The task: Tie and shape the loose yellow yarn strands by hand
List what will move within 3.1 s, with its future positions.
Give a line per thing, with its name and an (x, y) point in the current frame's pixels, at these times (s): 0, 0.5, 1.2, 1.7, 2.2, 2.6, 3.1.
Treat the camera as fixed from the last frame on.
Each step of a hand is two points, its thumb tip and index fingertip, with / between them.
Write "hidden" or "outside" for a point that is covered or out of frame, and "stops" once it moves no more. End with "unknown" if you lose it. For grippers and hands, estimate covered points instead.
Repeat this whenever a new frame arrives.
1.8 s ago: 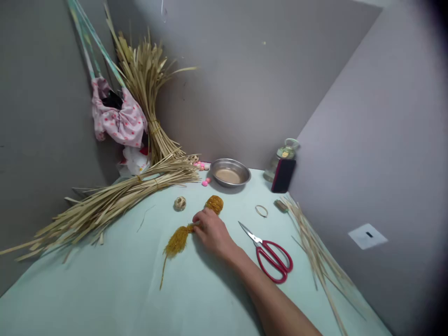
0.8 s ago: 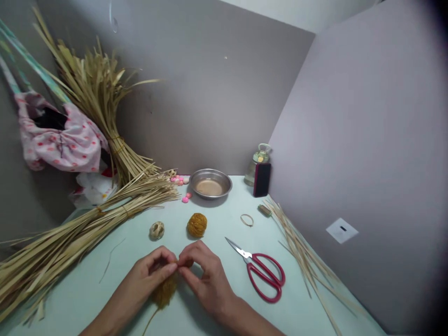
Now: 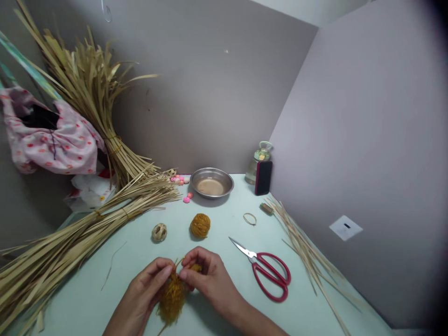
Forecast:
bundle of loose yellow yarn strands: (173, 295) (177, 299) (177, 287) (178, 294) (177, 300) (171, 304) (174, 289)
left hand: (176, 265)/(178, 266) (177, 268)/(182, 273) (171, 266)/(173, 262) (177, 270)/(174, 269) (181, 276)/(173, 273) (175, 278)/(170, 272) (173, 287)/(175, 282)
right hand: (177, 272)/(184, 268) (184, 263)/(188, 265) (182, 266)/(187, 264) (182, 269)/(180, 256) (178, 269)/(183, 273) (176, 271)/(181, 274) (174, 275)/(181, 273)

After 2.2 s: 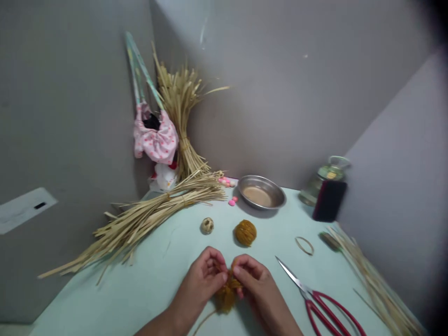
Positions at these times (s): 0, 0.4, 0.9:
bundle of loose yellow yarn strands: (227, 294) (220, 295) (226, 282)
left hand: (232, 273)/(223, 268) (227, 272)/(221, 265) (226, 280)/(229, 276)

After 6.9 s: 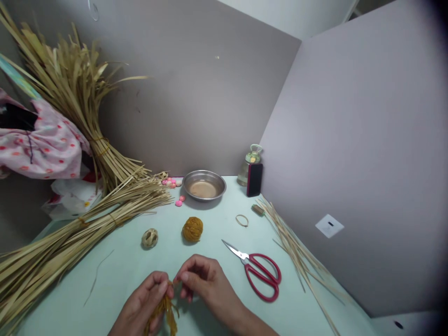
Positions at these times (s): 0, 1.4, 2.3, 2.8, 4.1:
bundle of loose yellow yarn strands: (166, 308) (169, 318) (169, 307) (173, 299) (170, 303)
left hand: (171, 276)/(172, 293) (175, 281)/(174, 298) (171, 282)/(170, 302) (174, 281)/(172, 286) (177, 287)/(176, 292)
right hand: (180, 273)/(182, 280) (172, 287)/(180, 283) (170, 306)/(177, 279) (173, 289)/(177, 283) (175, 282)/(178, 289)

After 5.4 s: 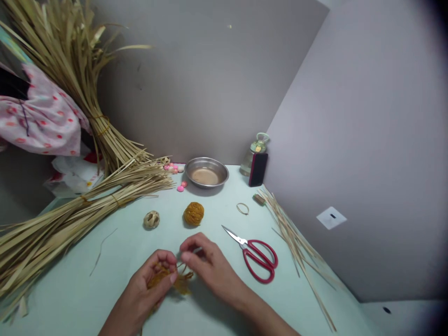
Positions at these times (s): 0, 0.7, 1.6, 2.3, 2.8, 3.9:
bundle of loose yellow yarn strands: (171, 280) (172, 282) (172, 289) (169, 281) (172, 285) (174, 290)
left hand: (178, 265)/(174, 264) (177, 265)/(173, 264) (177, 266)/(173, 277) (171, 261)/(170, 274) (173, 262)/(170, 277) (177, 265)/(176, 275)
right hand: (182, 254)/(183, 253) (177, 262)/(181, 274) (178, 271)/(177, 272) (173, 271)/(179, 271) (182, 254)/(184, 269) (179, 276)/(178, 274)

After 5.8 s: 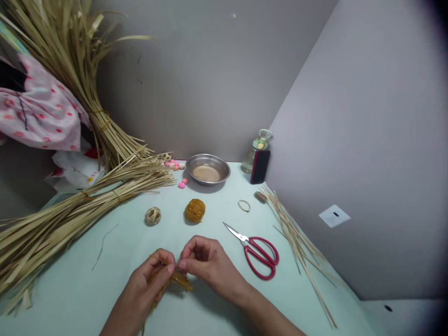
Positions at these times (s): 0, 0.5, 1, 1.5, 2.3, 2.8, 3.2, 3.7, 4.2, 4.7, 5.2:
left hand: (176, 257)/(173, 271) (178, 260)/(177, 270) (179, 262)/(175, 276) (178, 262)/(178, 271) (171, 255)/(170, 267) (184, 265)/(182, 270) (171, 255)/(172, 259) (179, 262)/(174, 268) (180, 262)/(177, 269) (176, 258)/(175, 269) (178, 261)/(177, 269)
right hand: (175, 268)/(183, 262) (181, 271)/(183, 258) (181, 278)/(181, 265) (180, 274)/(182, 262) (178, 271)/(184, 255) (178, 261)/(181, 247) (175, 271)/(175, 274) (183, 260)/(178, 263) (178, 256)/(188, 276) (175, 263)/(184, 263) (179, 269)/(182, 260)

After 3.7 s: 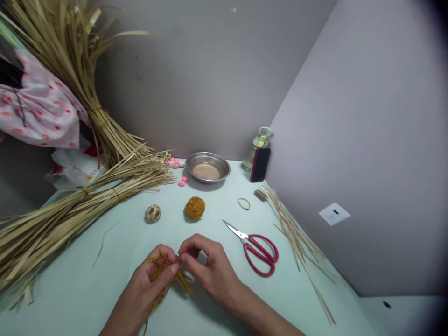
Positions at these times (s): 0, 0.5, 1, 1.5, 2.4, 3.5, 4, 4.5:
bundle of loose yellow yarn strands: (174, 277) (174, 276) (170, 274) (173, 275) (168, 275) (170, 271) (172, 265) (174, 275)
right hand: (183, 257)/(178, 260) (178, 253)/(187, 272) (175, 260)/(183, 260) (179, 266)/(182, 257) (181, 269)/(182, 250) (174, 267)/(179, 248) (176, 261)/(173, 254) (185, 246)/(188, 253)

